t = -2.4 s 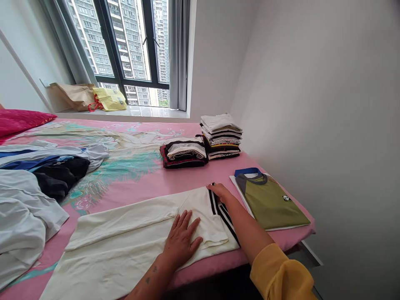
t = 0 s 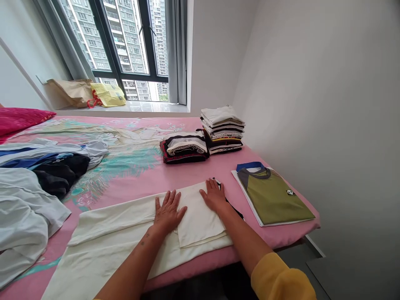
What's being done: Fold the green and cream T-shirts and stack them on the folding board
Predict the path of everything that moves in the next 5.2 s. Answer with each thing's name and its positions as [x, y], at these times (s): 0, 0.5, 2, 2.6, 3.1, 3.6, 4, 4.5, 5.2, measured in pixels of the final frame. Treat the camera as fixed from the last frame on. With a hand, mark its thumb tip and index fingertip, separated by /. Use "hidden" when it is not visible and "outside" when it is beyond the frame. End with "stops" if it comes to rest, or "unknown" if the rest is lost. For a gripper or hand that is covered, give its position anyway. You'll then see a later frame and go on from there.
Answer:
cream T-shirt with black trim: [150, 233] [150, 233] [171, 234] [168, 231] [168, 228] [165, 228] [175, 227] [199, 214] [202, 213]
left hand: [184, 206]/[180, 193] [185, 206]/[180, 193] [64, 247]/[62, 260] [69, 245]/[70, 257] [65, 240]/[72, 251] [69, 242]/[74, 251] [115, 212]/[119, 213] [219, 193]/[219, 199] [213, 192]/[214, 189]
right hand: [200, 189]/[206, 181] [192, 201]/[200, 187] [193, 209]/[200, 196] [225, 281]/[224, 259] [225, 287]/[224, 271] [223, 284]/[222, 269] [224, 280]/[222, 265] [231, 265]/[226, 265] [230, 262]/[225, 266]

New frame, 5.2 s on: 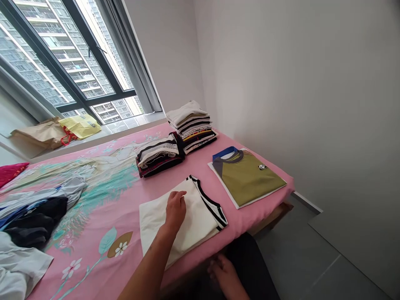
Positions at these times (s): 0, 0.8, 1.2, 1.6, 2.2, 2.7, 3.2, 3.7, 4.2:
cream T-shirt with black trim: [180, 218] [183, 224] [183, 224] [183, 224] [183, 224] [183, 224] [183, 224] [183, 224] [174, 228]
left hand: [184, 196]/[187, 192] [219, 220]/[207, 200] [184, 252]/[186, 236] [169, 227]/[165, 212] [160, 222]/[158, 208] [159, 235]/[156, 219] [151, 282]/[143, 256] [145, 284]/[141, 289] [141, 279]/[147, 272]
right hand: [208, 259]/[209, 263] [208, 265]/[209, 266] [212, 274]/[214, 270] [210, 284]/[212, 276] [175, 208]/[176, 197] [180, 206]/[182, 193] [180, 207]/[182, 194] [158, 209]/[152, 200] [150, 217]/[148, 215]

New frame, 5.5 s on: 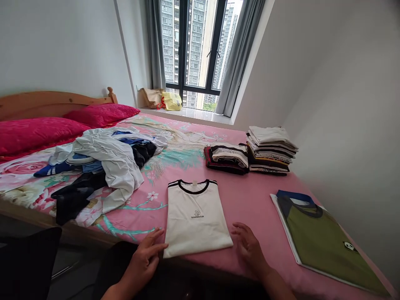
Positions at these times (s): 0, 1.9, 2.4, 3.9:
right hand: [238, 238]/[231, 235] [228, 244]/[236, 229] [244, 296]/[249, 268] [228, 240]/[230, 245]

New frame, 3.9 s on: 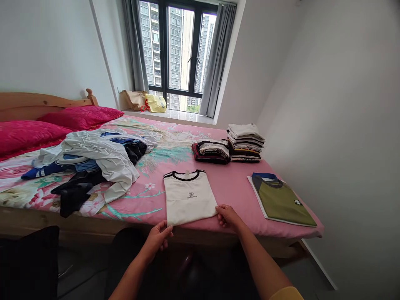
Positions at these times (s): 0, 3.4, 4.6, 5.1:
left hand: [174, 225]/[173, 225] [168, 177]/[163, 181] [165, 173]/[165, 176] [178, 183]/[170, 177]
right hand: [216, 208]/[218, 212] [206, 175]/[208, 179] [210, 172]/[209, 175] [196, 180]/[200, 174]

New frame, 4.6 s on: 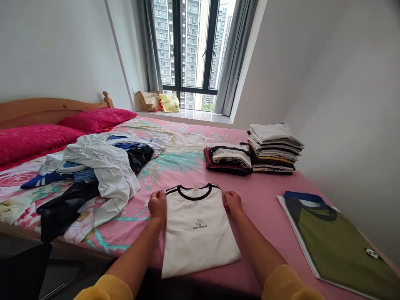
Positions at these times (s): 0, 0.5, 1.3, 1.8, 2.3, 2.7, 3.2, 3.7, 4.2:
left hand: [166, 190]/[166, 193] [183, 202]/[174, 192] [189, 226]/[181, 208] [194, 250]/[189, 227] [193, 252]/[191, 230] [177, 227]/[168, 213] [177, 211]/[172, 200] [177, 210]/[176, 197] [181, 214]/[177, 198]
right hand: [225, 190]/[224, 192] [206, 198]/[213, 189] [211, 215]/[219, 204] [208, 233]/[212, 217] [210, 236]/[216, 220] [204, 240]/[209, 223] [203, 240]/[208, 222] [199, 230]/[205, 216] [209, 207]/[218, 198]

